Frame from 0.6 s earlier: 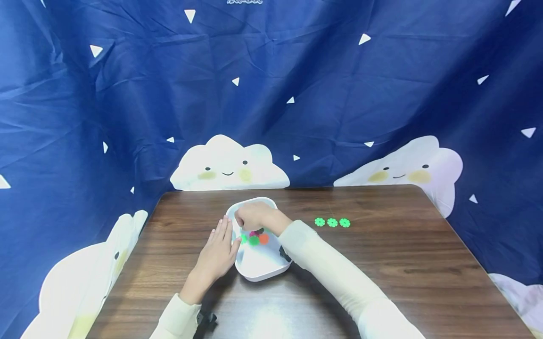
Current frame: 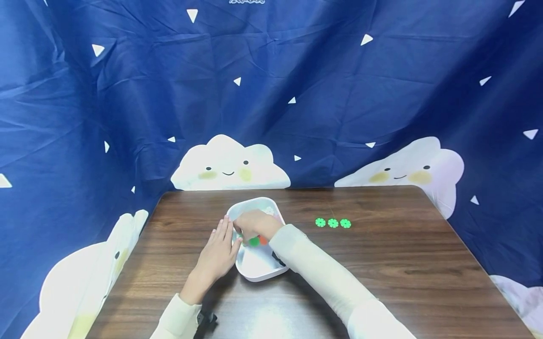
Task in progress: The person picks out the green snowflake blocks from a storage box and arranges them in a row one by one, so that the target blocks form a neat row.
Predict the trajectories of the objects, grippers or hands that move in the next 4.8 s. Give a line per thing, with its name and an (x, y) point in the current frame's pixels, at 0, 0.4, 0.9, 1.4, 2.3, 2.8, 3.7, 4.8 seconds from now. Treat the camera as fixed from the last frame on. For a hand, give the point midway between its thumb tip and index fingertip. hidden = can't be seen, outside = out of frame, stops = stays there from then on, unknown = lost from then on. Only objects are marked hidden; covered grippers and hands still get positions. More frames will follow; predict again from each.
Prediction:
green snowflake block: (243, 238) (242, 237) (241, 236) (245, 232) (262, 225) (277, 221) (311, 215) (346, 208)
right hand: (249, 237) (250, 239) (248, 237) (253, 233) (270, 228) (284, 223) (318, 216) (353, 210)

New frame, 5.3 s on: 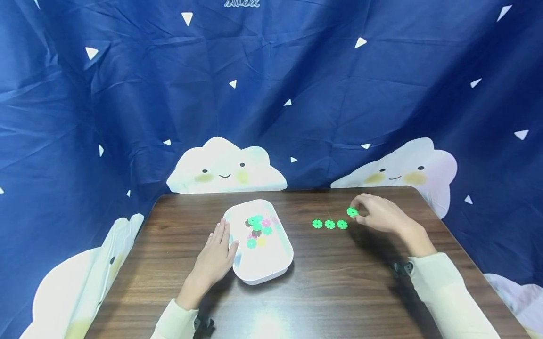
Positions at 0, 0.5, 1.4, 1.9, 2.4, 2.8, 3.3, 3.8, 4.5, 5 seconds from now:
green snowflake block: (352, 212) (356, 216) (355, 222) stops
right hand: (359, 213) (363, 216) (361, 223) (360, 223) (355, 213) (335, 207) (303, 202) (274, 202) (258, 211) (259, 216)

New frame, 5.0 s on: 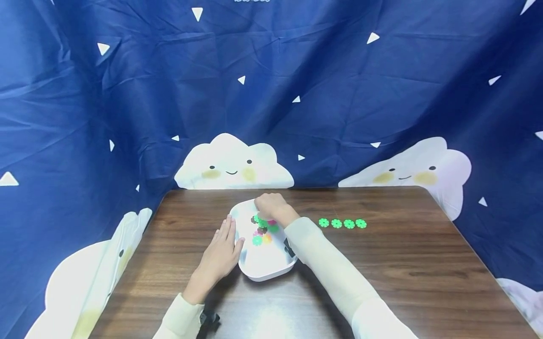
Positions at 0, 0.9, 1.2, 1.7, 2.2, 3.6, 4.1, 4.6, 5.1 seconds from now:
green snowflake block: (258, 218) (258, 218) (255, 220) (255, 221) (255, 218) (285, 204) (302, 203) (324, 200) (342, 202)
right hand: (266, 214) (265, 219) (262, 219) (262, 219) (261, 218) (289, 207) (307, 204) (328, 202) (348, 203)

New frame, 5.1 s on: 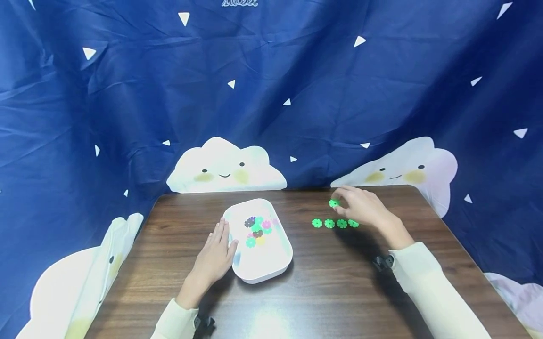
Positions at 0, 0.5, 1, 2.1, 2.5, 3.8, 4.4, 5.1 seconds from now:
green snowflake block: (333, 202) (349, 206) (359, 208) (366, 220) (365, 222) hidden (365, 223) (365, 223)
right hand: (339, 204) (354, 208) (365, 209) (372, 220) (371, 221) (338, 210) (293, 206) (267, 208)

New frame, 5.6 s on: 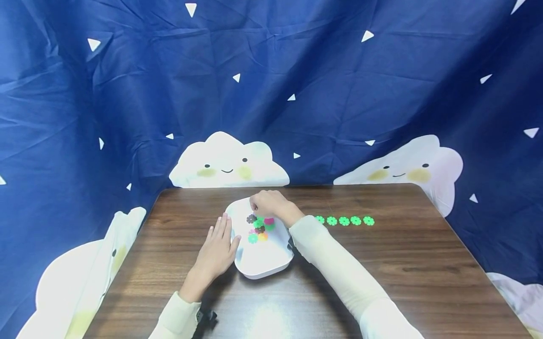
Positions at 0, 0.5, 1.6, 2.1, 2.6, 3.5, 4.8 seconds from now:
green snowflake block: (258, 223) (258, 223) (256, 222) (256, 221) (256, 215) (273, 204) (308, 210)
right hand: (261, 211) (263, 222) (262, 225) (262, 225) (261, 218) (278, 206) (313, 210)

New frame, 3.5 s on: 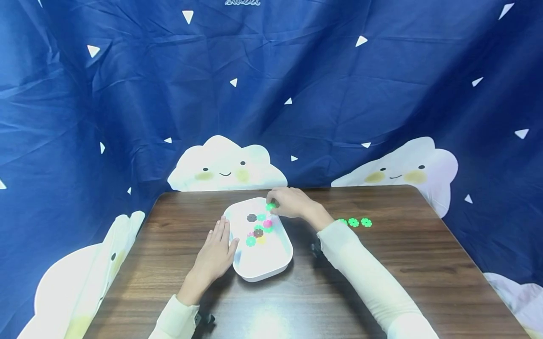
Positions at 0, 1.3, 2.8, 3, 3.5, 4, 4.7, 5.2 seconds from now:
green snowflake block: (271, 206) (305, 211) (322, 234) (322, 235) (319, 238) stops
right hand: (276, 208) (310, 212) (327, 235) (326, 236) (324, 239) (324, 240) (313, 230) (286, 219)

